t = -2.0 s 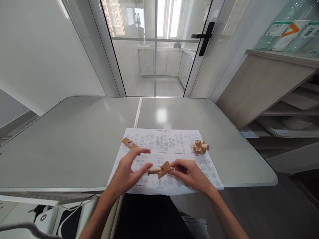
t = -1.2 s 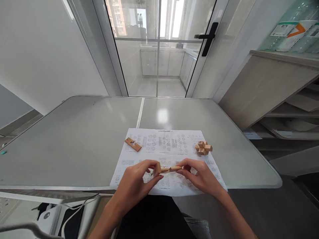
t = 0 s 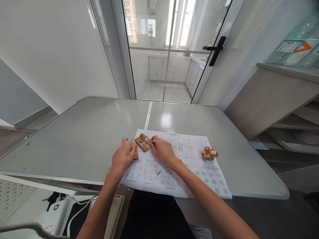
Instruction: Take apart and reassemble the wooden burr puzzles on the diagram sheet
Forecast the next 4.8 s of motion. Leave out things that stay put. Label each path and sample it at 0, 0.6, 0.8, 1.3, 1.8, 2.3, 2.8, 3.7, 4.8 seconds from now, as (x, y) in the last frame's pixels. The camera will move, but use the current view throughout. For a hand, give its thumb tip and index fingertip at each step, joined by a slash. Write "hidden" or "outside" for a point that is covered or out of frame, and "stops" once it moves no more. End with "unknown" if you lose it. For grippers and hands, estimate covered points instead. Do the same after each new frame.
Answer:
left hand: (135, 144)/(128, 140) (137, 146)/(131, 139) (137, 152)/(133, 144) (137, 150)/(135, 148) (136, 151)/(137, 150) stops
right hand: (151, 143)/(152, 142) (166, 160)/(163, 158) (178, 161)/(175, 164) (181, 160)/(179, 162) stops

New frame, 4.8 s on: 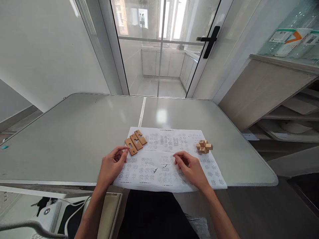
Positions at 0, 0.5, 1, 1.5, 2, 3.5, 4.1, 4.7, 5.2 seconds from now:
assembled light wooden burr puzzle: (204, 147) (204, 147) (204, 147) (204, 147) (204, 147) (171, 131) stops
left hand: (129, 150)/(130, 149) (129, 150)/(130, 149) (129, 150)/(130, 149) (129, 150)/(129, 150) (129, 150)/(129, 149) (174, 138)/(173, 129) (175, 142)/(169, 126) (173, 141)/(174, 127) (175, 142)/(171, 129)
right hand: (175, 155)/(173, 159) (175, 155)/(173, 159) (176, 155)/(173, 159) (193, 144)/(189, 142) (205, 141)/(203, 135) (174, 135)/(173, 139) (173, 138)/(172, 139) (176, 132)/(171, 132) (176, 133)/(173, 129)

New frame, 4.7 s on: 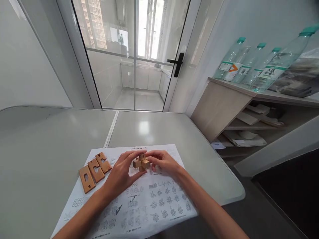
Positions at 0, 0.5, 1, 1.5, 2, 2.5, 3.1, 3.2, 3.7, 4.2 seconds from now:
left hand: (145, 169)/(145, 152) (147, 170)/(143, 153) (146, 170)/(143, 159) (146, 169)/(143, 161) (146, 169)/(144, 163) (146, 173)/(143, 159) (147, 174)/(148, 157) (146, 173)/(149, 156) (150, 172)/(145, 154) (149, 169)/(146, 155)
right hand: (148, 158)/(143, 157) (148, 159)/(145, 153) (147, 159)/(147, 161) (148, 161)/(149, 162) (148, 161)/(151, 163) (148, 157)/(150, 161) (149, 155)/(152, 165) (149, 155)/(152, 165) (147, 155)/(149, 162) (147, 156)/(146, 160)

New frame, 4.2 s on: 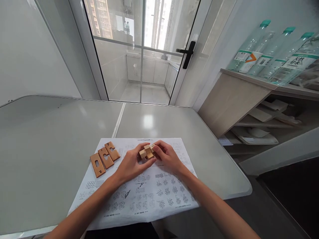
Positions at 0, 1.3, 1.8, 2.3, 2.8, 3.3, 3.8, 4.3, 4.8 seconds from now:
small light notched wooden block: hidden (158, 144) (149, 149) (150, 147) (144, 143) (138, 147) (140, 152) (133, 152) (131, 151)
small light notched wooden block: hidden (153, 141) (154, 144) (145, 143) (152, 140) (149, 143) (145, 149) (137, 148) (134, 147)
left hand: (155, 158)/(152, 146) (132, 149)/(133, 144) (152, 155)/(147, 155) (150, 152)/(148, 158) (144, 149)/(140, 157) (142, 150)/(134, 157) (149, 153)/(142, 147) (140, 147)/(136, 142) (143, 152)/(146, 146)
right hand: (154, 146)/(152, 150) (164, 136)/(163, 145) (158, 142)/(155, 147) (153, 147)/(154, 146) (155, 146)/(156, 145) (154, 147)/(155, 147) (151, 152)/(148, 151) stops

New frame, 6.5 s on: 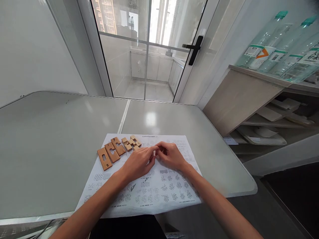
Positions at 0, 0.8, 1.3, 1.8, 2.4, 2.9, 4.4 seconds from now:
flat wooden piece with closed oval slot: (105, 159) (105, 159) (105, 159) (105, 159) (105, 159) (105, 159) (108, 177)
flat wooden piece with C-shaped notch: (112, 152) (112, 152) (112, 152) (112, 152) (112, 152) (112, 152) (117, 171)
flat notched wooden piece marked 3: (119, 146) (119, 146) (119, 146) (119, 146) (119, 146) (119, 146) (126, 164)
left hand: (154, 156)/(159, 150) (154, 157)/(160, 151) (154, 157)/(160, 151) (154, 157)/(160, 151) (154, 157)/(159, 151) (140, 159)/(145, 155) (125, 173)/(117, 152)

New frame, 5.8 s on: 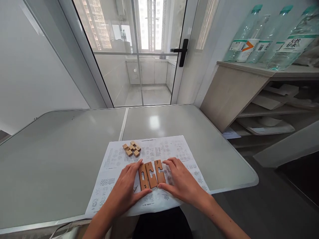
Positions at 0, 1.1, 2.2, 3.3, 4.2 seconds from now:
flat wooden piece with closed oval slot: (144, 178) (139, 180) (136, 185) (136, 191) (139, 193)
flat notched wooden piece marked 3: (160, 173) (163, 165) (140, 186) (133, 188) (131, 191)
left hand: (148, 188)/(144, 161) (146, 191)/(136, 165) (134, 206)/(133, 169) (133, 219)/(134, 169) (140, 221)/(134, 170)
right hand: (160, 185)/(160, 164) (168, 173)/(164, 167) (149, 184)/(148, 185) (143, 187)/(143, 189) (141, 187)/(141, 190)

